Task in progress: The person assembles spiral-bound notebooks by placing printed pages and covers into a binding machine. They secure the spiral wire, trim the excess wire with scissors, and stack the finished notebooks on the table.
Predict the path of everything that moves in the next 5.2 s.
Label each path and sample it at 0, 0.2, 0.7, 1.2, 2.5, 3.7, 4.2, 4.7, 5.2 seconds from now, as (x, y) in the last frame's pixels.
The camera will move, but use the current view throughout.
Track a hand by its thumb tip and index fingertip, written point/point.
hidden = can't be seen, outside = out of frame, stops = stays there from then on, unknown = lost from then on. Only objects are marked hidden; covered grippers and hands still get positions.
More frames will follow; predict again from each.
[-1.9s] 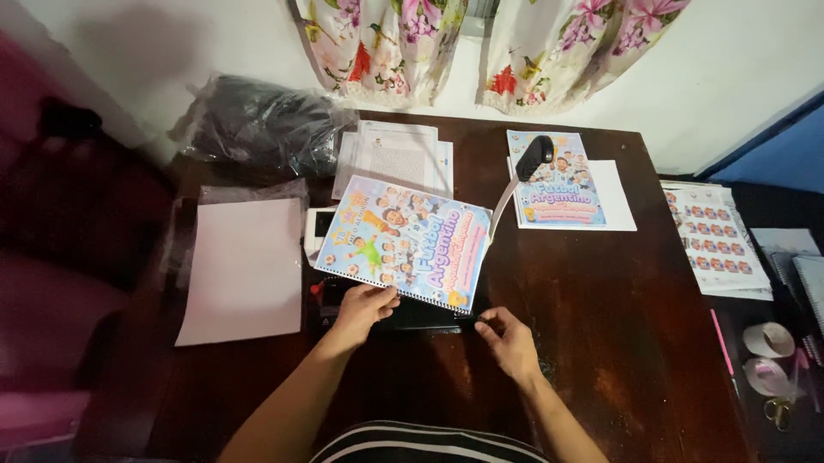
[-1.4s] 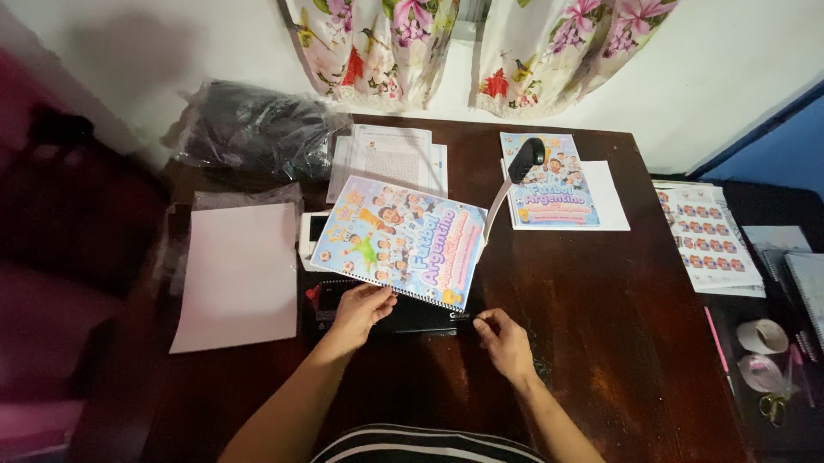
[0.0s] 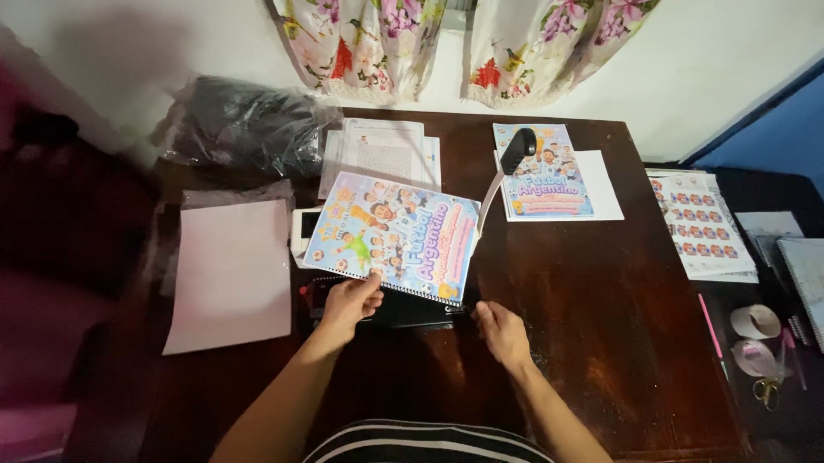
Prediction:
right hand: (477, 306)/(477, 314) (473, 305)/(474, 311) (470, 310)/(473, 311) (488, 287)/(481, 309) (478, 292)/(478, 307) (476, 296)/(477, 309) (479, 290)/(476, 305) (476, 294)/(479, 301) (477, 296)/(480, 297)

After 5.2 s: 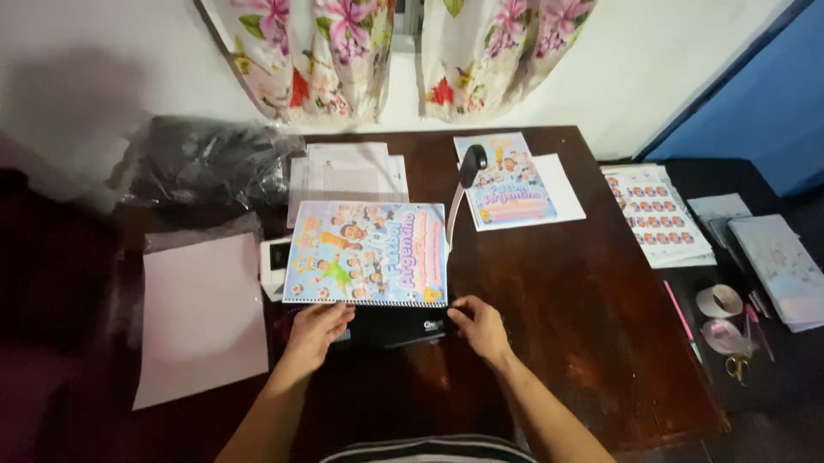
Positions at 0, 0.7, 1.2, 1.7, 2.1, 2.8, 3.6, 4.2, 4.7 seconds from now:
left hand: (339, 305)/(342, 301) (335, 302)/(338, 300) (339, 304)/(342, 301) (334, 297)/(337, 298) (334, 300)/(337, 298) (325, 298)/(326, 298) (324, 295)/(324, 299) stops

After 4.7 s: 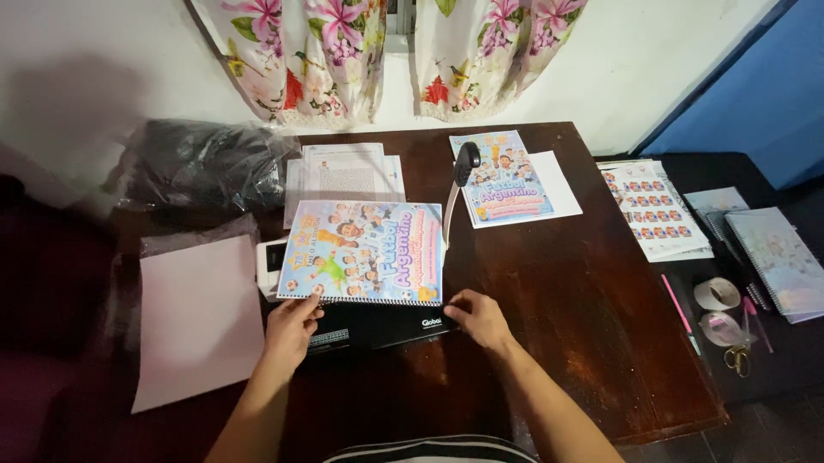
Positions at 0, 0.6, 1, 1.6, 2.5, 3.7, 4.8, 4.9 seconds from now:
right hand: (445, 306)/(452, 306) (451, 294)/(454, 312) (453, 297)/(457, 313) (447, 304)/(455, 307) (448, 306)/(450, 311) (448, 309)/(451, 315) (461, 288)/(461, 282) (459, 292)/(460, 281)

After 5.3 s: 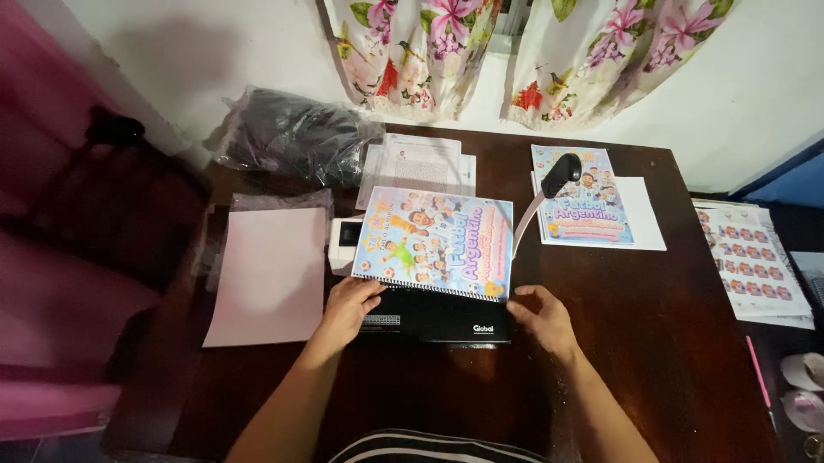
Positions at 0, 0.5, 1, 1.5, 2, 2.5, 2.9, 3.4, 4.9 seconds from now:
spiral-bound Futbol Argentino notebook: (434, 242) (435, 242) (433, 242) (436, 243) (435, 242) (436, 243) (435, 243) (433, 241) (534, 403)
left hand: (371, 278)/(372, 278) (367, 276)/(369, 277) (362, 270)/(364, 278) (362, 272)/(363, 278) (359, 274)/(365, 273) (356, 270)/(362, 274) (362, 272)/(364, 276) (361, 269)/(366, 271) (520, 367)/(516, 341)
right hand: (515, 300)/(517, 294) (514, 304)/(517, 292) (517, 298)/(518, 294) (516, 300)/(513, 298) (512, 305)/(514, 295) (514, 303)/(513, 297) (512, 304)/(511, 297) (509, 302)/(506, 300) (563, 376)/(568, 354)

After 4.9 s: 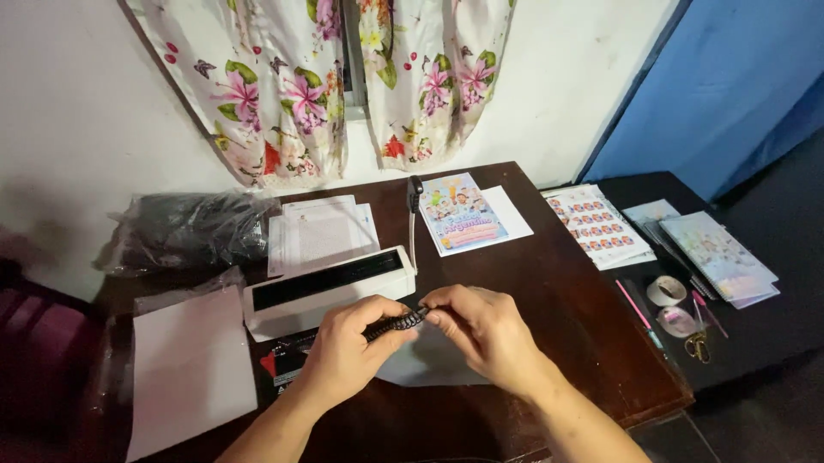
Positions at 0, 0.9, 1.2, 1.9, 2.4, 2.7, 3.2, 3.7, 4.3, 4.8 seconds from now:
spiral-bound Futbol Argentino notebook: (422, 352) (520, 328) (538, 326) (547, 330) (579, 333) (569, 341) (562, 340) (558, 338) (580, 333) (579, 343)
left hand: (410, 333)/(402, 314) (480, 329)/(475, 297) (492, 343)/(471, 304) (535, 295)/(527, 262) (549, 302)/(547, 284) (549, 307)/(547, 289) (549, 310)/(541, 292) (533, 309)/(522, 289) (545, 310)/(541, 292) (543, 311)/(542, 295)
right hand: (430, 319)/(431, 304) (540, 283)/(542, 274) (570, 276)/(569, 268) (554, 297)/(556, 286) (581, 295)/(578, 283) (572, 297)/(575, 285) (572, 319)/(565, 283) (577, 302)/(574, 287) (599, 311)/(587, 290) (600, 314)/(595, 299)

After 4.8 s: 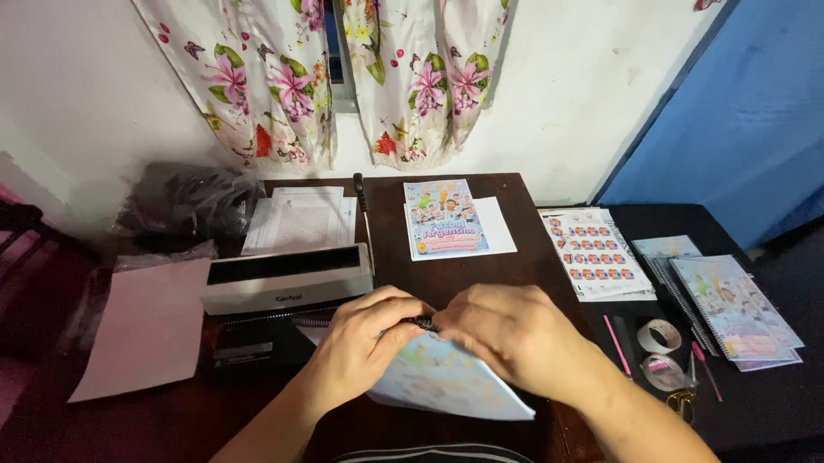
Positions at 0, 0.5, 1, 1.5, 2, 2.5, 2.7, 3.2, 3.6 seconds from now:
spiral-bound Futbol Argentino notebook: (431, 370) (431, 371) (422, 363) (425, 376) (428, 383) (431, 375) (422, 351) (353, 336) (310, 292)
left hand: (417, 330)/(420, 313) (413, 331)/(416, 311) (410, 328)/(413, 306) (408, 334)/(414, 314) (411, 341)/(419, 323) (412, 334)/(419, 313) (405, 306)/(407, 283) (306, 308)/(304, 289) (236, 245)/(240, 237)
right hand: (448, 342)/(446, 325) (440, 342)/(442, 322) (435, 333)/(441, 318) (434, 348)/(438, 327) (438, 355)/(444, 343) (439, 331)/(444, 325) (432, 295)/(435, 290) (418, 325)/(399, 247) (352, 345)/(357, 326)

